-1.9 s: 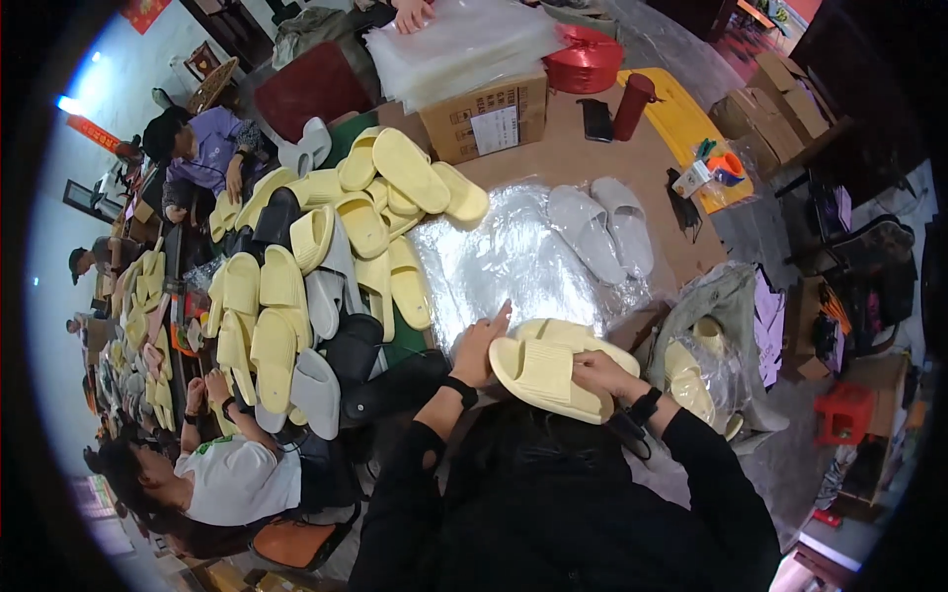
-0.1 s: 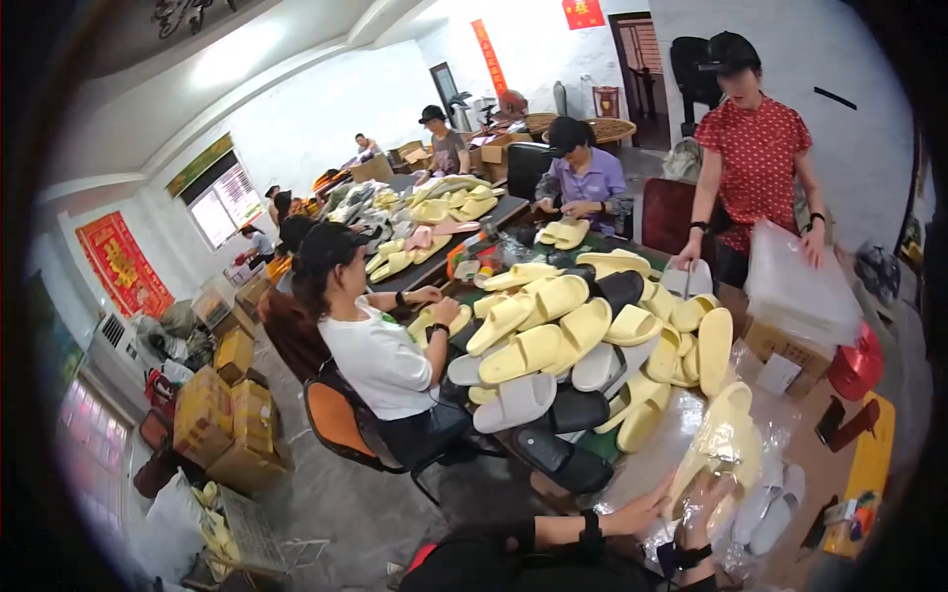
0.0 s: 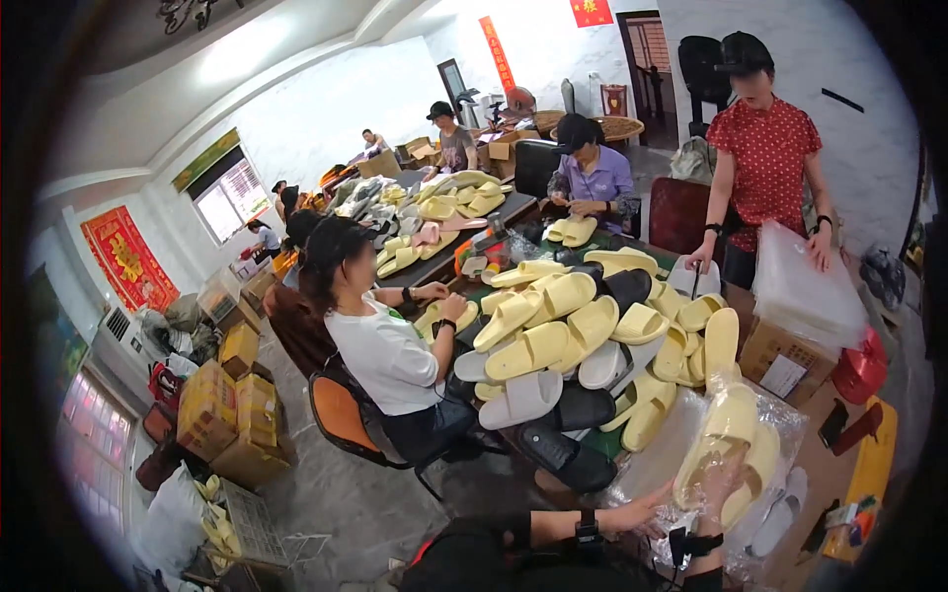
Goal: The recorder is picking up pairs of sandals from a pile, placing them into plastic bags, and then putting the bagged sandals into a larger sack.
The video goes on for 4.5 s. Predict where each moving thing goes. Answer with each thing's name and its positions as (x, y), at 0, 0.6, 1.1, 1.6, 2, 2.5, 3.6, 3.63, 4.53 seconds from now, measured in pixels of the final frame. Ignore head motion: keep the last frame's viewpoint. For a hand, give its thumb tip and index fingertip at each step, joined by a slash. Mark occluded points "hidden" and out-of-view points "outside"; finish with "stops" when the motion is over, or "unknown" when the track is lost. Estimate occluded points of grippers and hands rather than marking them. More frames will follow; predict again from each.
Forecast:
pair of yellow sandals: (729, 451) (712, 467) (811, 452) (774, 481) (803, 476) hidden outside outside outside
clear plastic bag: (733, 462) (689, 484) (794, 466) (764, 495) (784, 491) hidden outside outside outside
bagged pair of grey sandals: (775, 511) (775, 511) (775, 511) (775, 511) (771, 512) hidden outside outside outside
left hand: (662, 514)/(672, 491) (679, 503)/(700, 475) (678, 534)/(698, 517) (622, 547)/(638, 539) (633, 553)/(642, 556) outside/(702, 585) outside/(690, 583) outside/(691, 584) (661, 587)/(662, 575)
right hand: (719, 453)/(737, 442) (676, 518)/(717, 464) (773, 509)/(785, 482) (728, 543)/(739, 526) (796, 514)/(804, 509) unknown

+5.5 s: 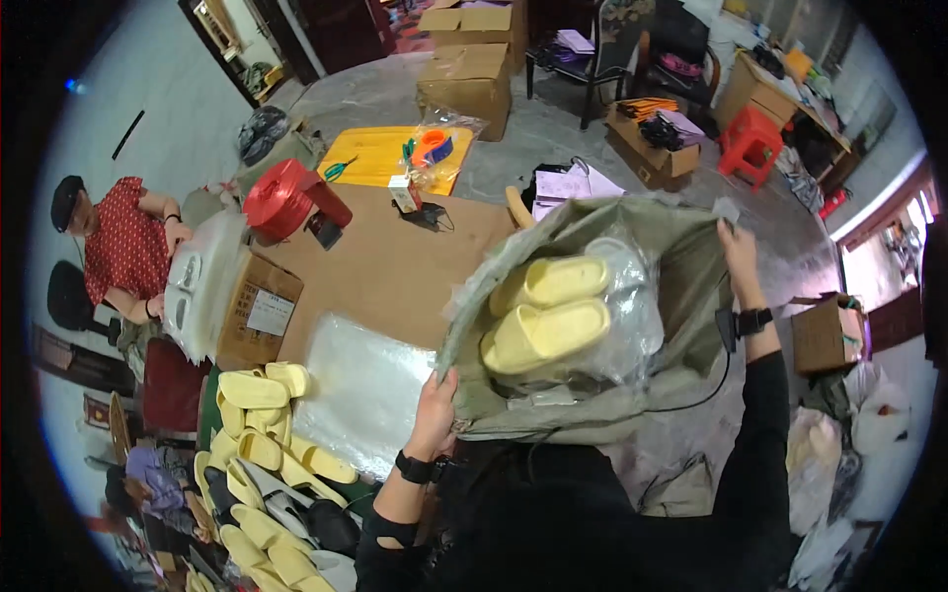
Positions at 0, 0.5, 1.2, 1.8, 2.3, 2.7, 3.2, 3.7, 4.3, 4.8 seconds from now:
large green woven sack: (585, 318) (576, 325) (586, 311) (566, 295) (561, 285) (555, 288) (540, 278) (571, 288) (533, 313) (533, 313)
left hand: (452, 376)/(461, 366) (432, 354)/(444, 349) (451, 351)/(458, 347) (460, 339)/(450, 331) (467, 363)/(465, 334) (483, 356)/(461, 329) (469, 368)/(452, 340) (475, 376)/(469, 350) (467, 398)/(448, 381) (294, 470)/(273, 447)
right hand: (724, 226)/(721, 235) (707, 240)/(721, 252) (711, 227)/(721, 230) (541, 213)/(536, 210) (518, 193)/(524, 187) (503, 205)/(508, 197) (559, 213)/(562, 185) (665, 373)/(663, 364) (576, 397)/(567, 389) (405, 557)/(374, 537)

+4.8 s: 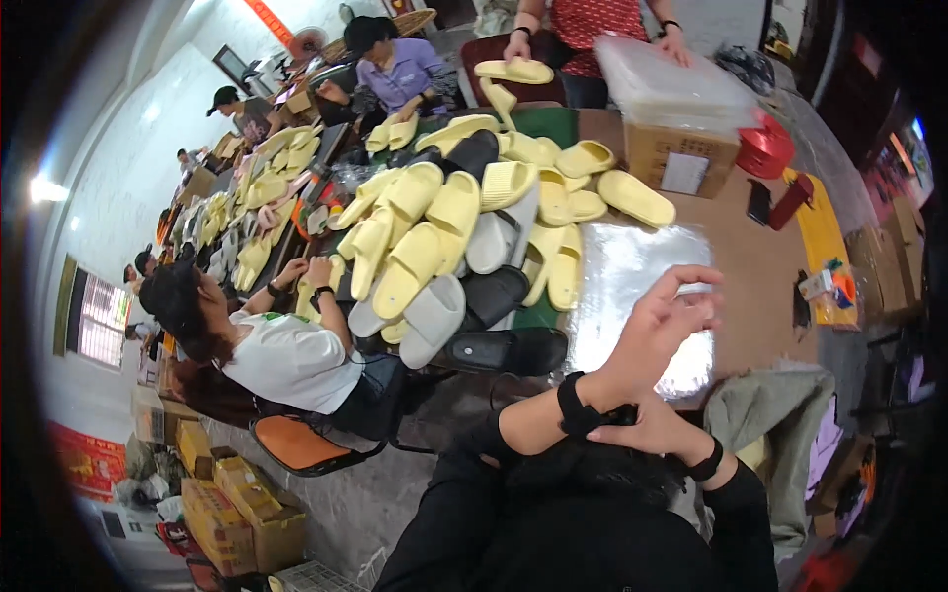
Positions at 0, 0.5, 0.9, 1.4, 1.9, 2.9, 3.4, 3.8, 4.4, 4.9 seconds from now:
pair of black sandals: (499, 329) (488, 318) (448, 320) (448, 320) (448, 320) (494, 318) (521, 308) (621, 298) (665, 327) (664, 315)
grey sandal: (431, 320) (431, 320) (442, 330) (445, 332) (469, 267) (553, 188) (553, 188) (553, 188) (553, 188) (557, 199)
grey sandal: (369, 315) (369, 315) (369, 315) (368, 319) (405, 274) (490, 170) stops
yellow sandal: (407, 269) (407, 269) (407, 269) (408, 276) (425, 231) (457, 193) stops
left hand: (707, 314)/(716, 280) (436, 310)/(408, 309) (401, 307)/(382, 315) (412, 306)/(396, 304) (424, 268)/(421, 263) (501, 365)/(470, 330) (529, 317)/(526, 327) (609, 312)/(625, 329) (644, 310)/(638, 308) (495, 238)/(465, 209)
right hand: (591, 437)/(588, 388) (499, 370)/(503, 344) (464, 316)/(482, 299) (461, 303)/(468, 291) (481, 227)/(486, 219) (577, 92)/(592, 93) (595, 299)/(604, 282) (625, 367)/(659, 325) (693, 309)/(706, 297) (550, 269)/(582, 236)

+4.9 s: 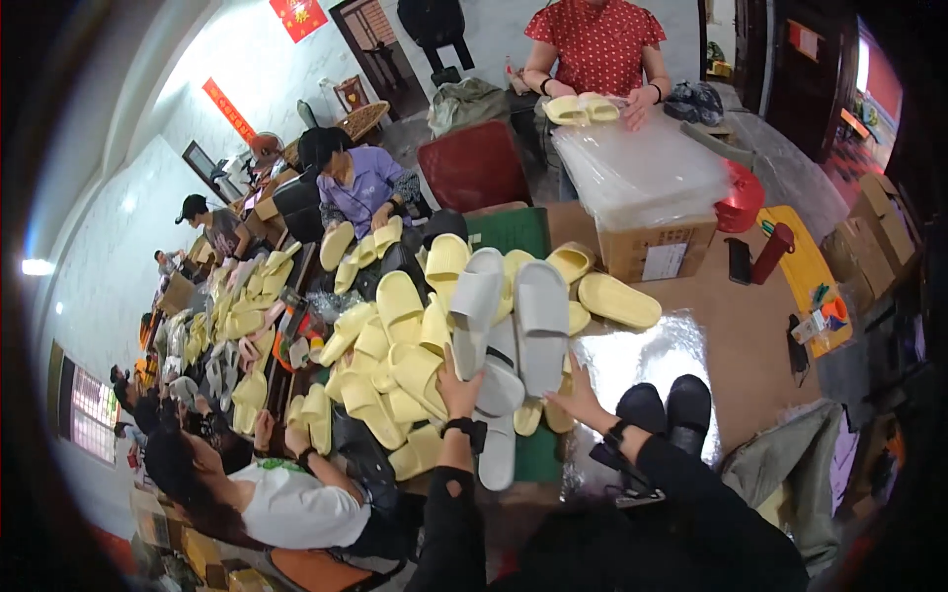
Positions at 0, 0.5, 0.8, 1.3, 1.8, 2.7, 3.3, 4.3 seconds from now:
pair of black sandals: (664, 422) (664, 422) (664, 422) (658, 429) (696, 432) (685, 511) (706, 455) (700, 403)
clear plastic bag: (644, 392) (644, 392) (644, 392) (644, 392) (644, 392) (649, 401) (636, 414) (701, 392)
grey sandal: (542, 326) (569, 280) (567, 271) (575, 278) stops
grey sandal: (474, 308) (513, 249) stops
yellow sandal: (437, 329) (468, 280) (482, 268) (479, 284) stops
left hand: (484, 371)/(449, 345) (512, 312)/(497, 284) (513, 309)/(498, 284) (577, 437)/(578, 428) (622, 487)/(636, 473) (628, 461)/(635, 443) (666, 463)/(671, 442) (665, 512)/(695, 509)
right hand: (545, 398)/(571, 355) (571, 290)/(577, 271) (581, 281)/(590, 260) (651, 465)/(655, 459) (708, 438)/(705, 426) (697, 516)/(687, 505) (706, 467)/(712, 455) (688, 431)/(706, 417)

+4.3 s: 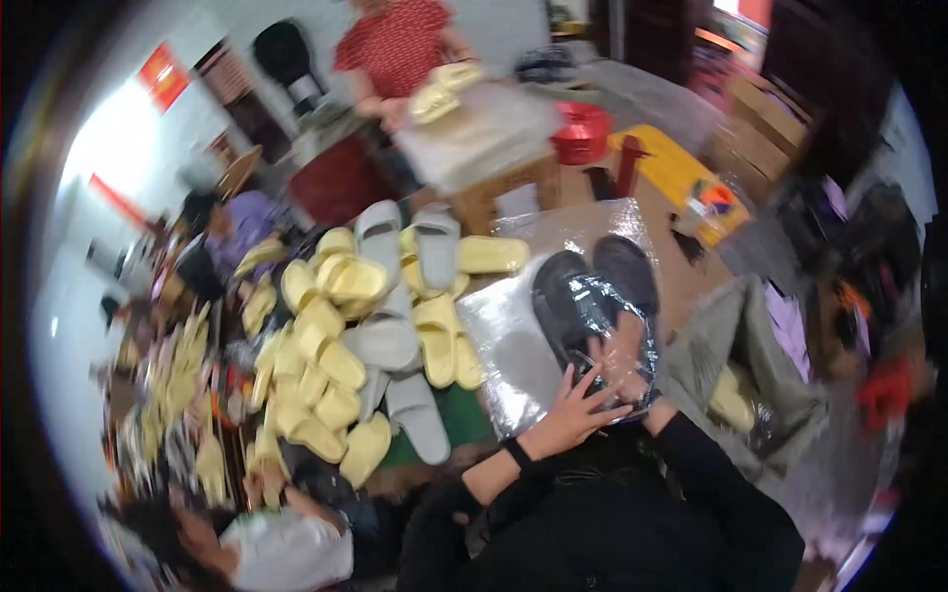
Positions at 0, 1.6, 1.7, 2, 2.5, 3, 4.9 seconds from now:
pair of black sandals: (595, 314) (714, 416) (715, 412) (711, 393) stops
clear plastic bag: (592, 303) (710, 417) (711, 413) (708, 394) stops
small clear snack bag: hidden (718, 219) (718, 219) (718, 219) (708, 230) (712, 207) (746, 425)
left hand: (605, 425)/(632, 411) (650, 420)/(654, 423) (648, 419)/(654, 422) (658, 390)/(668, 386) (658, 389)/(665, 380) (658, 374)/(662, 367) (610, 534)/(643, 487)
right hand: (596, 344)/(608, 325) (664, 420)/(670, 417) (657, 418)/(664, 413) (726, 272)/(719, 275) (694, 230)/(695, 239) (715, 217)/(714, 218) (755, 449)/(737, 445)

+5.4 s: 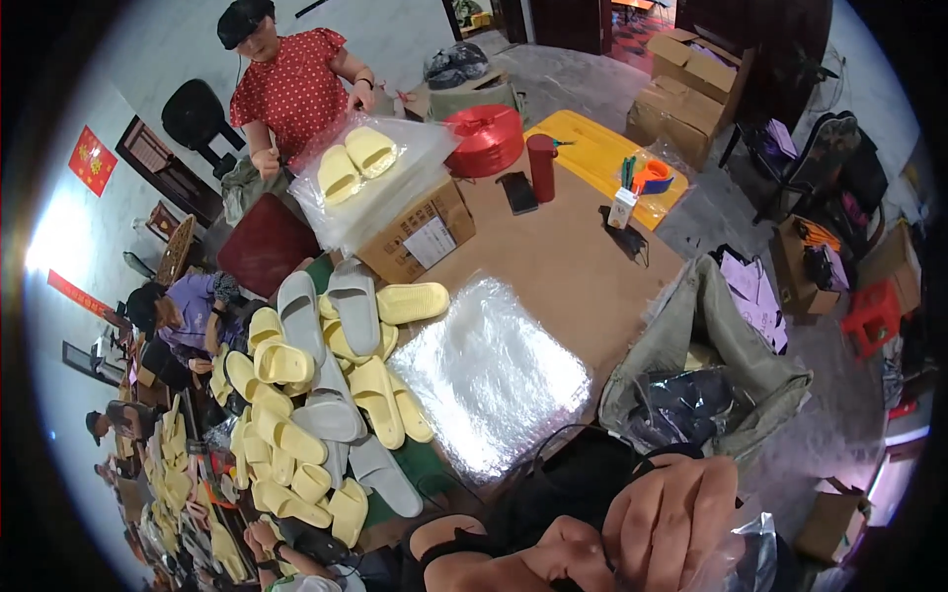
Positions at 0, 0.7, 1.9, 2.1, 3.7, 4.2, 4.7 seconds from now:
yellow sandal: (289, 434) (289, 434) (289, 434) (289, 434) (289, 434) (297, 425) (231, 374)
small clear snack bag: (718, 559) (772, 412) (654, 197) (645, 205) hidden hidden hidden
left hand: outside (636, 506)/(659, 474) (583, 381)/(584, 366) (562, 395)/(562, 386) (370, 437)/(354, 436) (305, 438)/(300, 445) (252, 400)/(253, 398)
right hand: (693, 578)/(686, 574) (769, 431)/(747, 430) (659, 195)/(656, 195) (644, 203)/(648, 201) unknown

